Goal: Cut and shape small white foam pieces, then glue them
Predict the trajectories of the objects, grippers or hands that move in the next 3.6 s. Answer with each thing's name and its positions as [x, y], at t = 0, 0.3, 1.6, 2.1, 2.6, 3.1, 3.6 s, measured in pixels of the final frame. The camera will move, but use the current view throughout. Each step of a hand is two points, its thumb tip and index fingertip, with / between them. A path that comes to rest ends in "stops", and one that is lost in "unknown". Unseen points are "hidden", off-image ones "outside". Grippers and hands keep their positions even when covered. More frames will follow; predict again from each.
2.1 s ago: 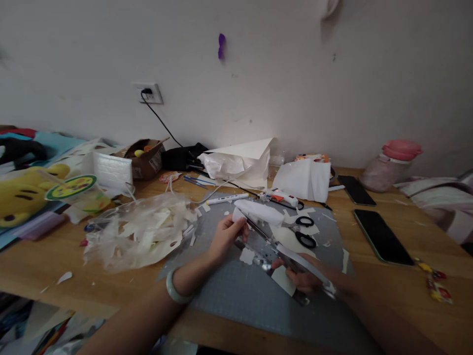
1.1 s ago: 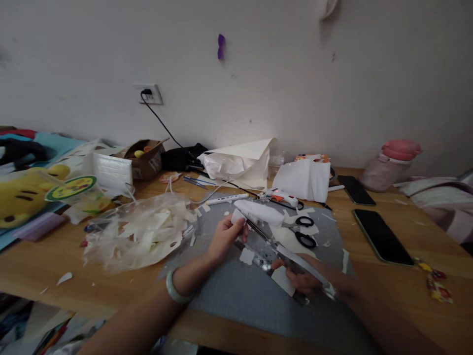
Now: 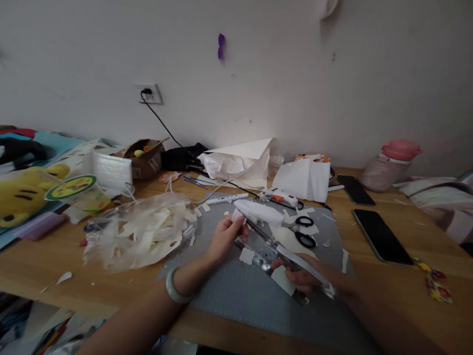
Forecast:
right hand: [290, 276]/[273, 272] [298, 266]/[275, 273] unknown

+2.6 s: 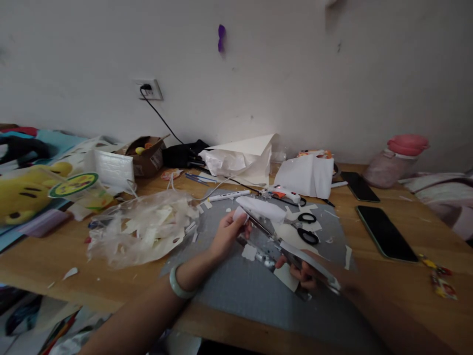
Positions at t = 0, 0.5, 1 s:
right hand: [293, 265]/[278, 270] [309, 260]/[280, 272] [305, 266]/[275, 271]

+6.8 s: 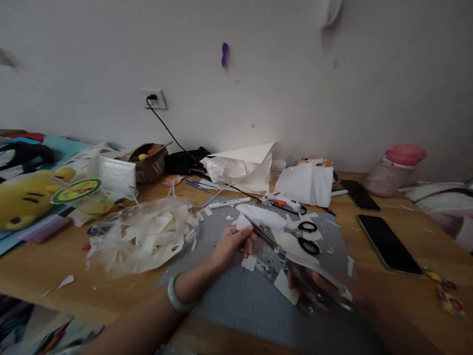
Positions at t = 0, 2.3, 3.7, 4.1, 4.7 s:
left hand: [255, 227]/[255, 242] [251, 223]/[252, 238] [254, 225]/[251, 239] [252, 225]/[251, 239] [253, 227]/[249, 234]

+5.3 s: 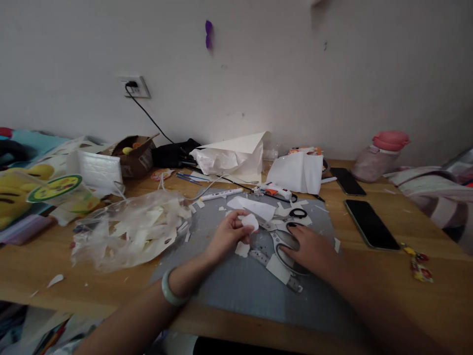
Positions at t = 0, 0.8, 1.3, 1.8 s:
large scissors with white-grey handles: [276, 235] [286, 231] stops
small rounded white foam piece: [249, 223] [240, 210] [251, 225] [261, 255]
left hand: [256, 228]/[250, 217] [241, 214]/[233, 209] [253, 227]/[251, 225] [257, 250]/[266, 252]
right hand: [283, 245]/[287, 234] [248, 251]/[249, 254] [264, 247]/[264, 255] [261, 257]/[267, 259]

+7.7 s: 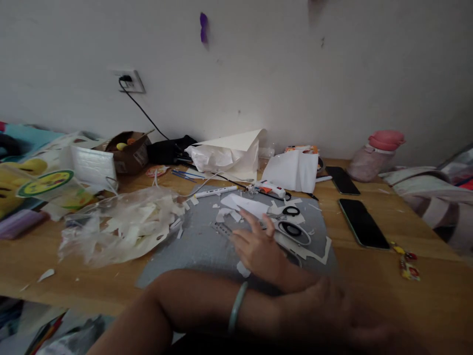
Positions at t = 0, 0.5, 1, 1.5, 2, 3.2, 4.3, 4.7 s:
small rounded white foam piece: [243, 268] [243, 268] [253, 256] [260, 237] [260, 237] [253, 240] [254, 242] [253, 236]
small square sheet of white adhesive pads: hidden hidden [246, 264] [248, 255] [244, 240] hidden hidden hidden
left hand: [338, 319]/[373, 325] [248, 223]/[252, 213] [254, 249]/[255, 244] [249, 270]/[251, 252] [247, 242]/[248, 241] [260, 248]/[260, 235] [257, 252]/[263, 239] [254, 250]/[258, 225]
right hand: [236, 246]/[226, 247] [244, 273]/[243, 254] [252, 255]/[253, 256] [267, 234]/[265, 238] [268, 234]/[263, 232] [259, 237]/[259, 237] [260, 239]/[258, 234] [262, 235]/[261, 234]

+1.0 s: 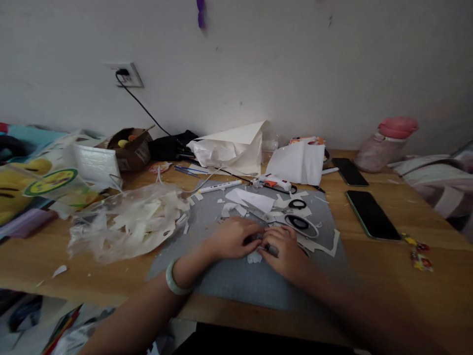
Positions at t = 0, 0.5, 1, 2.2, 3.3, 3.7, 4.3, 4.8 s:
small rounded white foam piece: [262, 249] [268, 231] [268, 230] [261, 234] [262, 236] [261, 229] [262, 228] [265, 230]
small square sheet of white adhesive pads: [253, 257] [256, 249] [250, 234] hidden hidden hidden hidden hidden
left hand: [261, 242]/[262, 238] [257, 263]/[258, 245] [254, 236]/[255, 235] [267, 242]/[267, 229] [264, 246]/[270, 232] [261, 243]/[264, 218] [265, 238]/[266, 220] [264, 230]/[263, 220]
right hand: [260, 248]/[260, 250] [274, 227]/[272, 231] [275, 227]/[270, 225] [266, 231]/[266, 231] [267, 232]/[264, 228] [269, 228]/[268, 227] [270, 226]/[270, 230] [272, 228]/[272, 231]

